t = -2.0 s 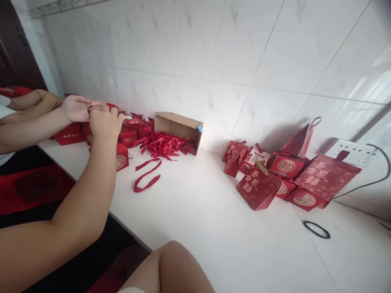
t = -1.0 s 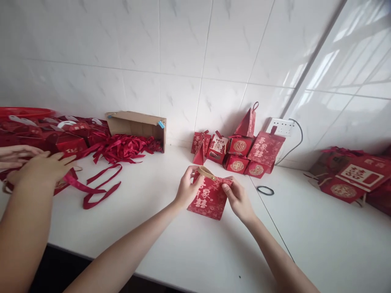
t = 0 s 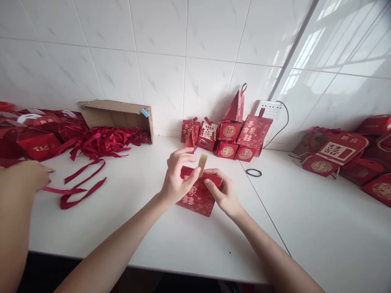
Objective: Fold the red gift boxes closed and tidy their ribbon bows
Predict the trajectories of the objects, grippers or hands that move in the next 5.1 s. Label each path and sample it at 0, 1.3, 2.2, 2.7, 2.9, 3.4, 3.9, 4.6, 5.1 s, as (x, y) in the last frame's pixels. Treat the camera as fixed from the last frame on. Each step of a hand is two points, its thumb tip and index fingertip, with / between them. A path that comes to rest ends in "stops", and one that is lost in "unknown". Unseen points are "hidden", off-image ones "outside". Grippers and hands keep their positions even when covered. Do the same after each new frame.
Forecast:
left hand: (198, 168)/(195, 164) (199, 177)/(204, 159) (201, 175)/(199, 169) (202, 174)/(210, 169) (202, 174)/(208, 170) (201, 173)/(206, 169) (200, 176)/(207, 170) (201, 175)/(204, 169) (202, 175)/(203, 178)

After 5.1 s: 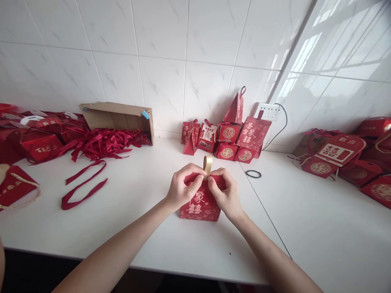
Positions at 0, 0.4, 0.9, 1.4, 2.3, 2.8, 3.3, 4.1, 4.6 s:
red gift box with gold loop handle: (200, 198) (200, 198) (200, 198) (200, 198) (200, 198) (205, 191) (222, 168) (210, 171) (211, 170)
left hand: (202, 175)/(204, 178) (202, 176)/(208, 174) (203, 175)/(208, 173) (203, 175)/(208, 174) (203, 176)/(208, 175) (199, 173)/(195, 155) (210, 187)/(205, 161) (204, 176)/(193, 158) (203, 179)/(193, 156)
right hand: (209, 178)/(209, 180) (209, 178)/(209, 180) (210, 178)/(209, 179) (210, 178)/(209, 179) (210, 178)/(209, 180) (219, 169)/(217, 171) (246, 162)/(246, 158) (228, 162)/(222, 163) (229, 160)/(224, 161)

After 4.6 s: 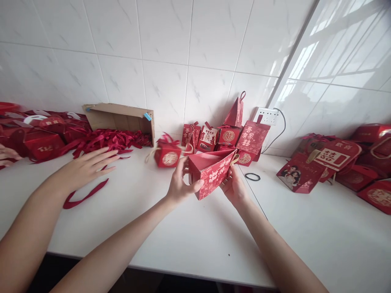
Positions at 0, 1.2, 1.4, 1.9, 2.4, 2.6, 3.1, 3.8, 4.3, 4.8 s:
red gift box with gold loop handle: (211, 172) (210, 154) (206, 146) stops
red gift box with ribbon bow and gold emblem: (169, 154) (169, 154) (169, 154) (168, 157) (187, 180) (197, 182) (198, 183) (196, 184) stops
left hand: (204, 180)/(195, 157) (208, 203)/(211, 200) (209, 205)/(211, 202) (203, 188)/(204, 190) (185, 162)/(182, 156) (193, 168)/(191, 162) (192, 168)/(188, 171) (191, 168)/(188, 173) stops
right hand: (229, 162)/(224, 163) (209, 158)/(217, 156) (202, 155)/(214, 149) (181, 161)/(186, 148) (213, 178)/(214, 169) (214, 172)/(213, 169) (209, 175)/(211, 168) stops

